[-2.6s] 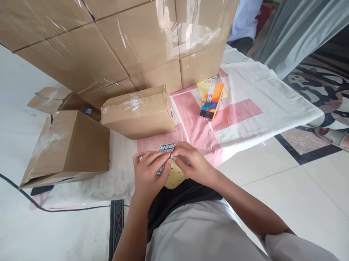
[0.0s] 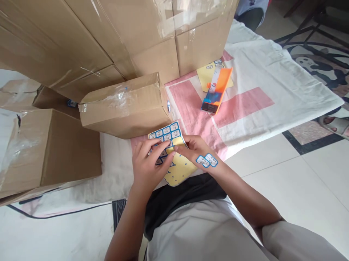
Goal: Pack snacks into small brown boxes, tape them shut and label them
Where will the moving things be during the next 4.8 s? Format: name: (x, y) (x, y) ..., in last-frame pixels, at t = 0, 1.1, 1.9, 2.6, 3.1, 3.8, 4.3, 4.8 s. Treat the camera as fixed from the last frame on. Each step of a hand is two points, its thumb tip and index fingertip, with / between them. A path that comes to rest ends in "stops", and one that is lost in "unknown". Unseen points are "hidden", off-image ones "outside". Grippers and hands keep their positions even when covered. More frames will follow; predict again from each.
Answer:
yellow sheet of blue labels: (172, 154) (270, 88) (244, 88) stops
left hand: (171, 150)/(170, 143) (156, 160)/(161, 154) (149, 172)/(151, 173) (96, 189)/(91, 191) (71, 195)/(70, 193) (52, 189)/(33, 199) (66, 187)/(46, 196) (120, 173)/(124, 173)
right hand: (172, 147)/(172, 149) (275, 80)/(266, 84) (148, 155)/(143, 150) (88, 188)/(91, 191) (128, 155)/(124, 151) (130, 149)/(126, 144) (114, 165)/(120, 163) (120, 173)/(125, 170)

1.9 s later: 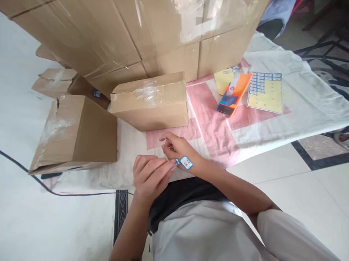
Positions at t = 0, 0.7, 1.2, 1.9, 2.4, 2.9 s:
left hand: (168, 162)/(171, 162) (117, 172)/(115, 172) (96, 174)/(96, 172) (76, 167)/(60, 174) (90, 167)/(73, 172) (138, 161)/(141, 161)
right hand: (165, 147)/(161, 143) (113, 168)/(114, 172) (145, 147)/(140, 142) (146, 141)/(142, 136) (133, 153)/(137, 153) (139, 161)/(142, 159)

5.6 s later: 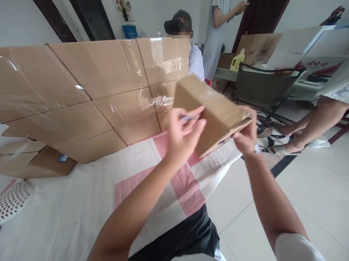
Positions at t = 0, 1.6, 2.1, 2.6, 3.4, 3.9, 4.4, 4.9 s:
taped brown box with loose end flap: (212, 115) (201, 106) stops
small taped brown box: (35, 159) (29, 159) (20, 186) (60, 187) (70, 183) (63, 185) stops
left hand: (202, 122)/(187, 120) outside unknown
right hand: (229, 134)/(232, 105) (4, 195)/(52, 153) (35, 194)/(50, 161) (71, 212)/(58, 182) (140, 204)/(137, 192) (110, 195)/(109, 177) (115, 188)/(109, 177) (105, 199)/(106, 212)

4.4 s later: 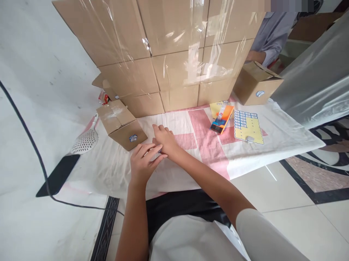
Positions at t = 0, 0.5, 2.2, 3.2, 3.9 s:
small taped brown box: (122, 125) (122, 125) (319, 117) hidden hidden
left hand: (164, 153)/(162, 147) (147, 151)/(149, 149) (309, 151)/(310, 129) (185, 159)/(187, 154) (113, 90)/(113, 89)
right hand: (156, 138)/(152, 129) (150, 140)/(149, 150) unknown

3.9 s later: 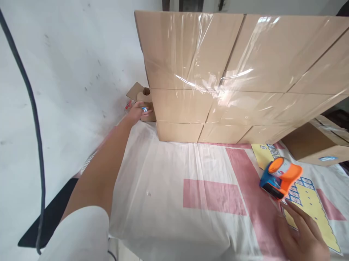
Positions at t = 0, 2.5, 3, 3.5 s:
open brown box: (143, 103) (125, 188) (215, 148) hidden
left hand: (147, 106)/(145, 104) (118, 233)/(126, 205) (150, 131)/(145, 118) (110, 115)/(111, 112)

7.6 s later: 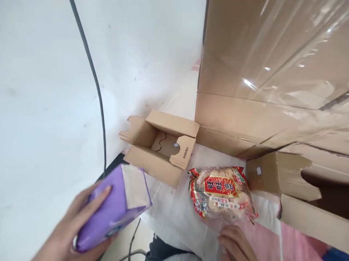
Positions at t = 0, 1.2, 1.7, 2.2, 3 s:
red rice cracker bag: (222, 193) (212, 184) hidden hidden (272, 195)
purple tissue pack: (113, 205) (163, 140) stops
left hand: (110, 228)/(111, 190) (153, 183)/(151, 170) unknown
right hand: (226, 243)/(218, 241) (226, 206)/(219, 187) unknown

